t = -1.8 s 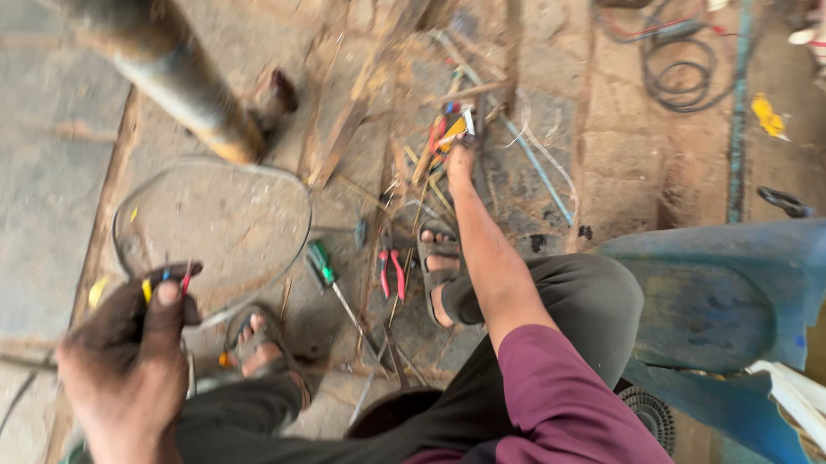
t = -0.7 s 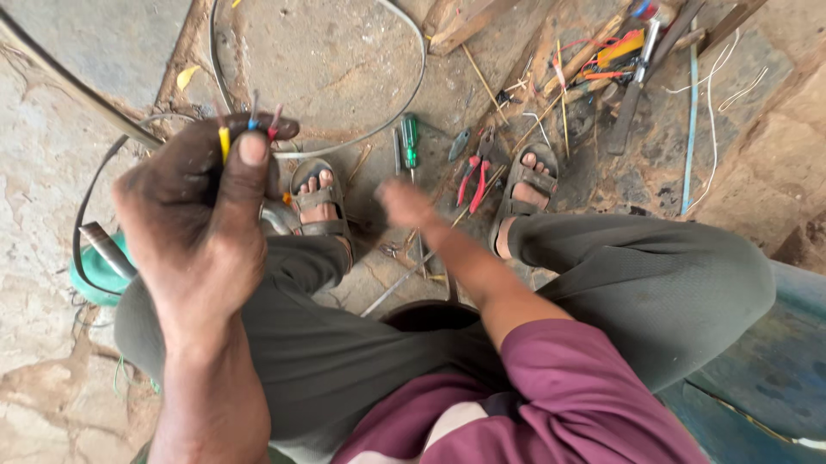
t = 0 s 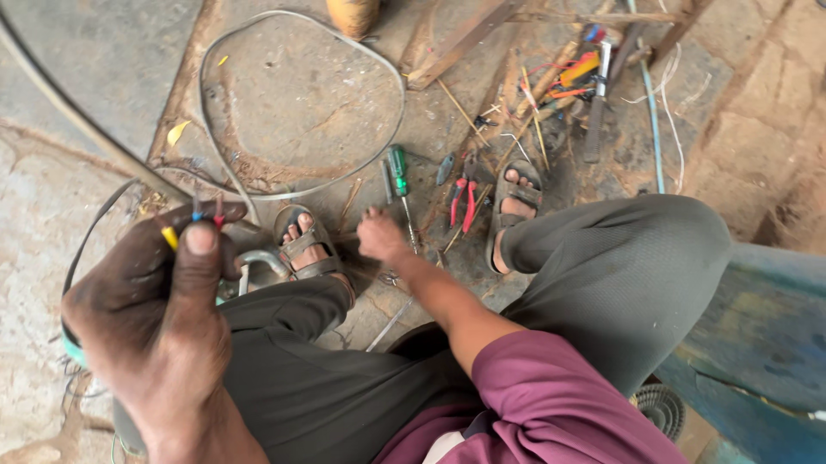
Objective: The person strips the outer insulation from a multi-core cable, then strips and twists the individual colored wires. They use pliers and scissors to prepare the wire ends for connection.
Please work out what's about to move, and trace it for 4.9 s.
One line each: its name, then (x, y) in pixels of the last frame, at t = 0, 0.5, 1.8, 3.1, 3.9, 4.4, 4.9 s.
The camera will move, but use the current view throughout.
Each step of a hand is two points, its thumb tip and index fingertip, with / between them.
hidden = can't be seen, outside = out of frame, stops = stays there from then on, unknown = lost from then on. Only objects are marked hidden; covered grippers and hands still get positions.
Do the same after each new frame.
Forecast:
grey cable with red, yellow and blue wires: (195, 223) (256, 199) (315, 154) (367, 123) (454, 175) (400, 156) (455, 168)
red-handled pliers: (465, 196) (465, 196) (513, 81) (527, 81) stops
rusty spanner: (385, 253) (419, 151) hidden hidden hidden hidden hidden
left hand: (205, 220)/(211, 217) (268, 202)/(263, 188) (318, 160)/(321, 151) (373, 137)/(375, 124) (455, 184)/(447, 172) (388, 93)/(384, 93) (465, 177)/(455, 159)
right hand: (366, 238)/(367, 231) (423, 170)/(435, 154) (488, 91)/(494, 98) (460, 118)/(474, 106) (481, 175)/(481, 164) (500, 144)/(499, 144) (518, 144)/(517, 145)

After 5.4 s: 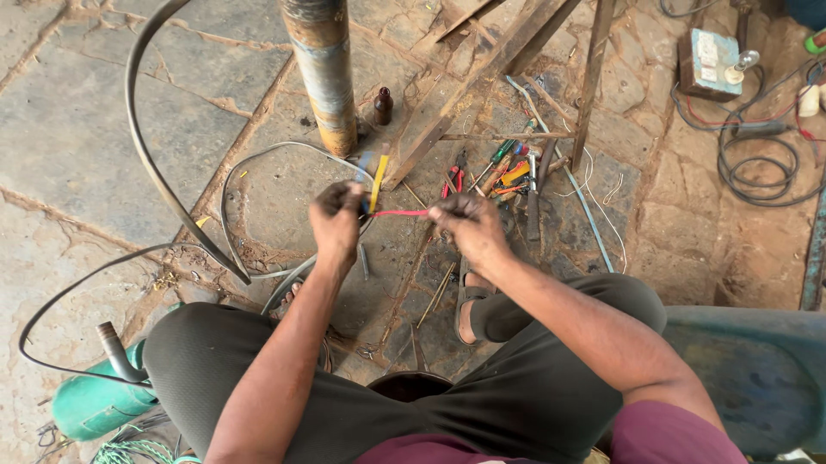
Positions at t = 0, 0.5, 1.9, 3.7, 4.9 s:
grey cable with red, yellow and blue wires: (370, 210) (399, 226) (383, 246) hidden hidden
black metal pincers: hidden hidden hidden (516, 338) (452, 199)
left hand: (360, 184)/(366, 187) (399, 212)/(400, 209) (398, 233)/(401, 229) unknown
right hand: (435, 212)/(435, 214) (436, 229)/(430, 216) (426, 239)/(426, 220) (531, 355)/(545, 353) (492, 191)/(489, 199)

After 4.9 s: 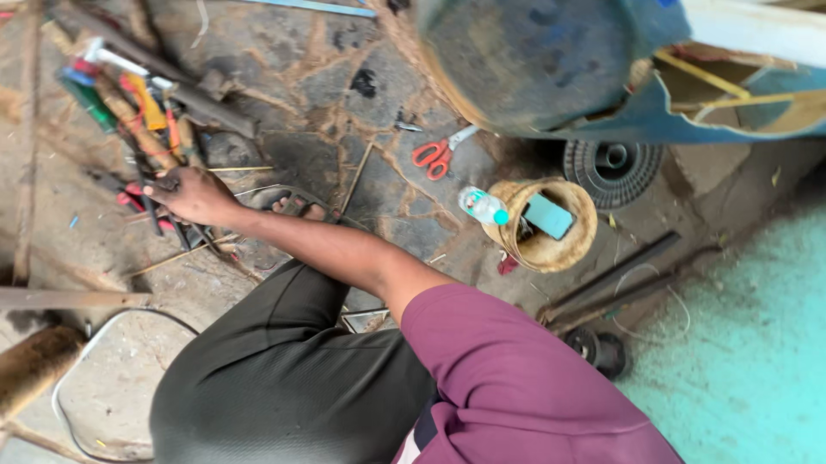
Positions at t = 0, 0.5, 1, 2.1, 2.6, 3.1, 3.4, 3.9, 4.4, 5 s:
black metal pincers: (160, 202) (166, 180) (166, 180) hidden hidden hidden hidden hidden hidden hidden
orange-handled scissors: (443, 150) (442, 149) (420, 166) outside outside outside (172, 423) outside outside outside
right hand: (131, 188)/(156, 175) (449, 123)/(467, 133) (431, 128)/(417, 138) outside outside outside (158, 435)/(137, 425) outside (37, 453)/outside outside

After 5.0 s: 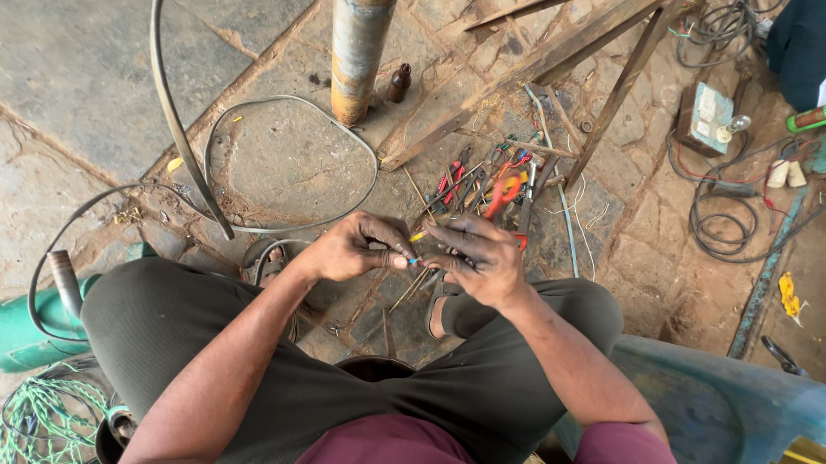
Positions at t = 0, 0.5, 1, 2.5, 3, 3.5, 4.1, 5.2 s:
grey cable with red, yellow and blue wires: (407, 255) (405, 253) (391, 280) (391, 284) (365, 242) (404, 255) (359, 232) (396, 264)
orange-handled scissors: (501, 214) (492, 231) (486, 229) (477, 237) (553, 234) (473, 229) (476, 233) (458, 257)
left hand: (405, 268)/(411, 262) (402, 260)/(409, 248) (390, 294)/(398, 289) (389, 292)/(393, 284) (377, 249)/(378, 240) (404, 261)/(402, 251) (385, 232)/(347, 245) (392, 269)/(395, 259)
right hand: (429, 268)/(430, 228) (428, 261)/(429, 242) (426, 305)/(403, 289) (427, 318)/(408, 283) (531, 250)/(529, 243) (428, 257)/(429, 240) (403, 296)/(402, 263) (417, 324)/(382, 306)

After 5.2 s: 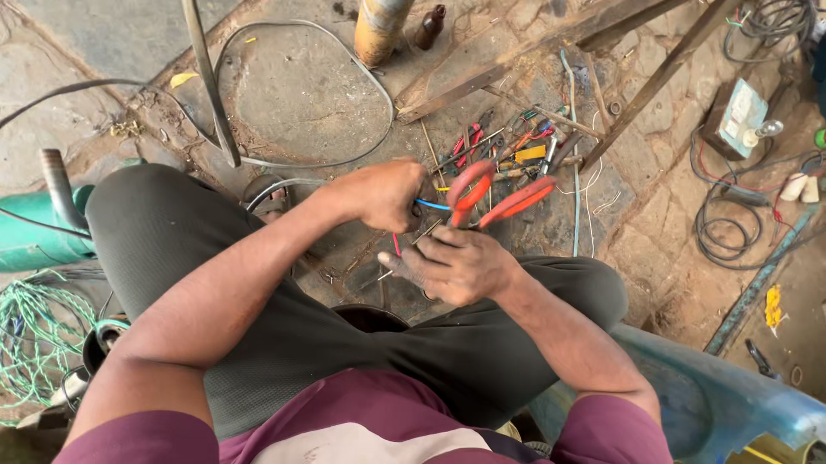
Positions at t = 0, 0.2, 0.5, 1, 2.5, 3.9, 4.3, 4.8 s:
grey cable with red, yellow and blue wires: (408, 217) (398, 198) (388, 154) (342, 131) (398, 201) (375, 149) (399, 176) (391, 177)
orange-handled scissors: (475, 217) (498, 215) hidden hidden (488, 216) hidden hidden hidden
left hand: (403, 221)/(407, 212) (395, 192)/(397, 189) (389, 136)/(379, 144) (359, 134)/(351, 142) (404, 205)/(384, 196) (391, 140)/(370, 145) (420, 192)/(413, 182) (411, 190)/(400, 183)
right hand: (422, 279)/(390, 256) (442, 276)/(417, 245) (447, 200)/(452, 182) (493, 193)/(494, 182) (402, 263)/(397, 241) (459, 189)/(459, 179) (443, 192)/(443, 188) (436, 196)/(435, 194)

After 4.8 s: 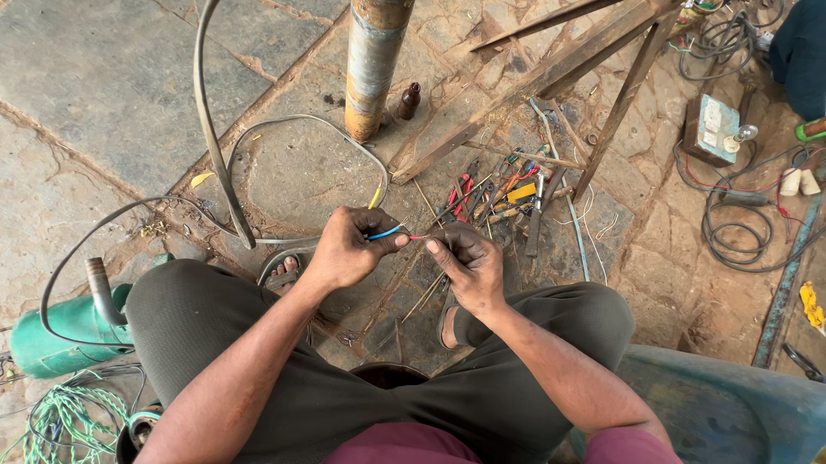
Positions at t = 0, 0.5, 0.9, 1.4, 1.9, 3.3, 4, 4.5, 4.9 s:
grey cable with red, yellow and blue wires: (387, 235) (380, 233) (388, 249) (386, 252) (383, 242) (363, 244) (390, 246) (400, 240) (397, 235)
orange-handled scissors: hidden (467, 233) (463, 247) (457, 234) hidden (531, 256) (516, 221) (485, 226) (476, 227)
left hand: (406, 243)/(396, 239) (401, 234)/(392, 240) (407, 254)/(394, 258) (405, 259)/(391, 268) (403, 250)/(400, 252) (380, 278)/(377, 280) (394, 265)/(401, 256) (412, 254)/(411, 244) (409, 250)/(406, 241)
right hand: (431, 245)/(430, 244) (426, 251)/(425, 249) (438, 252)/(435, 250) (432, 267)/(433, 267) (429, 248)/(425, 228) (480, 284)/(469, 276) (461, 249)/(459, 231) (439, 246)/(439, 241) (430, 246)/(432, 245)

